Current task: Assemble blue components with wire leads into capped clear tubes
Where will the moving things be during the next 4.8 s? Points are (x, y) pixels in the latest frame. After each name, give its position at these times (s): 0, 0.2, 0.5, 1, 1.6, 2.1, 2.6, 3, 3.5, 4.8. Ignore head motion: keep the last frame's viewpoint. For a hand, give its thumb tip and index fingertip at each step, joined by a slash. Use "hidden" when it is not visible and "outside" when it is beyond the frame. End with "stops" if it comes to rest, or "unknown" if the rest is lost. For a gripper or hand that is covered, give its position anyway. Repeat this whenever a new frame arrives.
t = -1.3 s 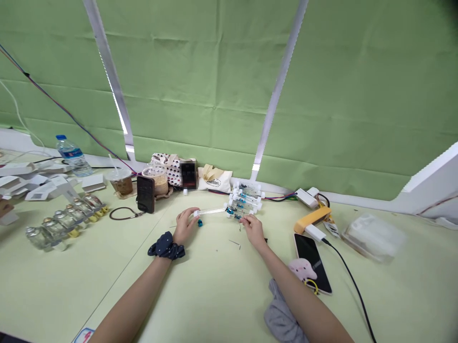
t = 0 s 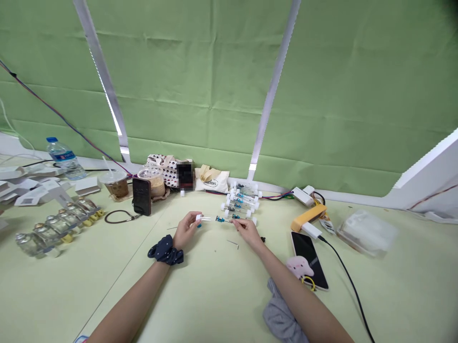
clear tube with white end cap: (206, 218) (207, 219) (208, 218) (209, 220) (208, 214) (203, 209) (213, 219) (214, 222) (212, 221) (191, 205)
blue component with wire leads: (220, 219) (221, 219) (221, 219) (220, 221) (212, 215) (206, 209) (215, 219) (216, 221) (215, 220) (192, 204)
thin wire lead: (233, 243) (233, 243) (233, 243) (233, 243) (233, 243) (230, 242) (240, 211) (235, 214) (226, 214) hidden
left hand: (201, 221)/(202, 215) (201, 220)/(203, 215) (201, 220)/(203, 215) (201, 221)/(203, 216) (196, 216)/(198, 211) (192, 213)/(193, 210) (199, 220)/(203, 217) (200, 221)/(204, 219) (200, 220)/(203, 218) (184, 211)/(187, 209)
right hand: (234, 221)/(231, 225) (235, 221)/(233, 218) (236, 220)/(236, 217) (235, 221)/(234, 220) (236, 219)/(232, 222) (232, 241)/(232, 244) (248, 210)/(247, 209) (240, 214)/(239, 213) (237, 215)/(231, 213) (267, 197)/(265, 197)

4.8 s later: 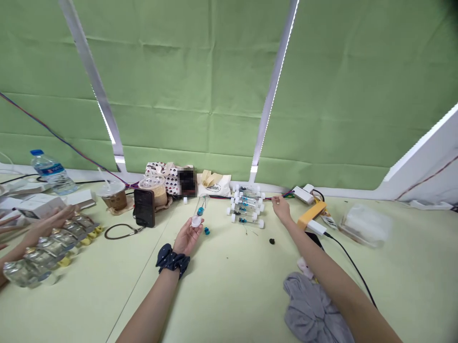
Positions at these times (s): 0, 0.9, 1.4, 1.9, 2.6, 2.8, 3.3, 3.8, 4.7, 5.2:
clear tube with white end cap: (200, 212) (200, 212) (200, 213) (201, 213) (206, 215) (211, 216) (217, 220) (222, 222) (224, 224) (224, 226)
blue component with wire leads: (200, 212) (200, 211) (202, 212) (202, 212) (208, 213) (213, 216) (219, 219) (223, 222) (223, 226) (222, 227)
white tube cap: hidden hidden hidden (269, 209) (233, 221) (236, 222) (245, 213) (243, 215) (243, 217) (243, 220)
left hand: (193, 220)/(196, 217) (192, 221)/(196, 217) (192, 221)/(196, 218) (192, 221)/(197, 218) (195, 222)/(198, 219) (198, 223)/(200, 219) (203, 225)/(205, 220) (206, 227)/(207, 221) (210, 230)/(209, 223) (210, 231)/(209, 224)
right hand: (272, 198)/(270, 199) (253, 196)/(251, 198) (254, 193)/(253, 206) (272, 213)/(270, 211) (235, 227)/(229, 222) (233, 225)/(233, 218) (248, 216)/(245, 208) (244, 220)/(242, 211) (243, 222)/(239, 212) (242, 224)/(238, 216)

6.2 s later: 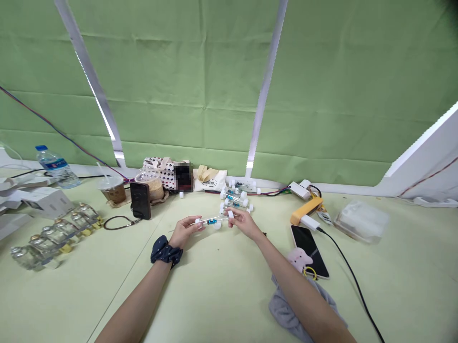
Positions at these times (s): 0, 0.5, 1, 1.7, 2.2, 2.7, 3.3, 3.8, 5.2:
clear tube with white end cap: (213, 221) (213, 216) (265, 204) (255, 204) stops
blue component with wire leads: (212, 222) (210, 216) (262, 203) (251, 202) stops
small blue component: (199, 225) (199, 225) (199, 225) (201, 225) (199, 228) (203, 229) (213, 237) (213, 236) (178, 214)
white tube cap: (231, 214) (231, 213) (278, 205) (271, 207) (266, 209) stops
thin wire lead: hidden hidden hidden hidden hidden (239, 234) (217, 227) (213, 230) (176, 209)
thin wire lead: hidden hidden hidden (173, 231) (173, 231) (173, 231) (173, 231) (173, 231) (183, 288)
left hand: (201, 225)/(202, 218) (192, 216)/(194, 209) (171, 220)/(173, 218) (205, 228)/(202, 222) (200, 229)/(206, 224) (208, 232)/(206, 229) (216, 243)/(213, 236) (216, 242)/(214, 236) (181, 217)/(181, 212)
right hand: (229, 220)/(225, 212) (230, 217)/(228, 208) (273, 203)/(279, 201) (256, 207)/(254, 205) unknown

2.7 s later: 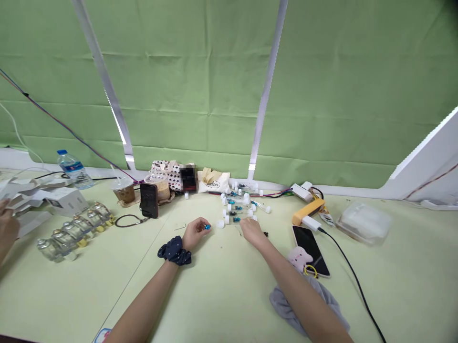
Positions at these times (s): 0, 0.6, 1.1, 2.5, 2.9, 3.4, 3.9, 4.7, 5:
small blue component: (208, 227) (217, 234) (216, 233) (184, 212) (214, 239) (215, 246) (210, 241) stops
thin wire lead: (241, 232) (220, 225) (216, 228) (182, 207) (213, 231) (215, 238) (211, 231) stops
thin wire lead: (180, 228) (180, 228) (180, 228) (189, 279) (228, 255) (231, 248) (232, 249) (221, 244) (219, 245)
left hand: (211, 230)/(210, 226) (219, 240)/(217, 233) (219, 238)/(217, 233) (187, 215)/(187, 210) (215, 244)/(215, 241) (217, 252)/(214, 246) (211, 247)/(206, 241) (208, 247)/(204, 242) (208, 247)/(203, 242)
right hand: (247, 232)/(243, 232) (222, 224)/(224, 222) (217, 231)/(217, 231) (195, 288)/(189, 276) (234, 254)/(231, 258) (235, 247)/(235, 249) (239, 248)/(236, 250) (223, 244)/(222, 246) (221, 245)/(220, 247)

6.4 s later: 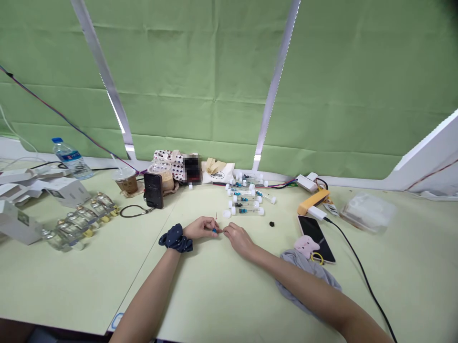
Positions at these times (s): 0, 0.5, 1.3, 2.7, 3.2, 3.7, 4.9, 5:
small blue component: (215, 230) (215, 229) (219, 226) (223, 219) stops
thin wire lead: (216, 220) (216, 220) (216, 216) (223, 210) stops
left hand: (216, 236)/(211, 231) (217, 235)/(212, 230) (222, 231)/(215, 228) (224, 223)/(228, 219) (224, 224)/(225, 221) (224, 225)/(222, 222) stops
right hand: (226, 232)/(224, 235) (227, 232)/(224, 235) (227, 228)/(224, 230) (228, 221)/(226, 222) stops

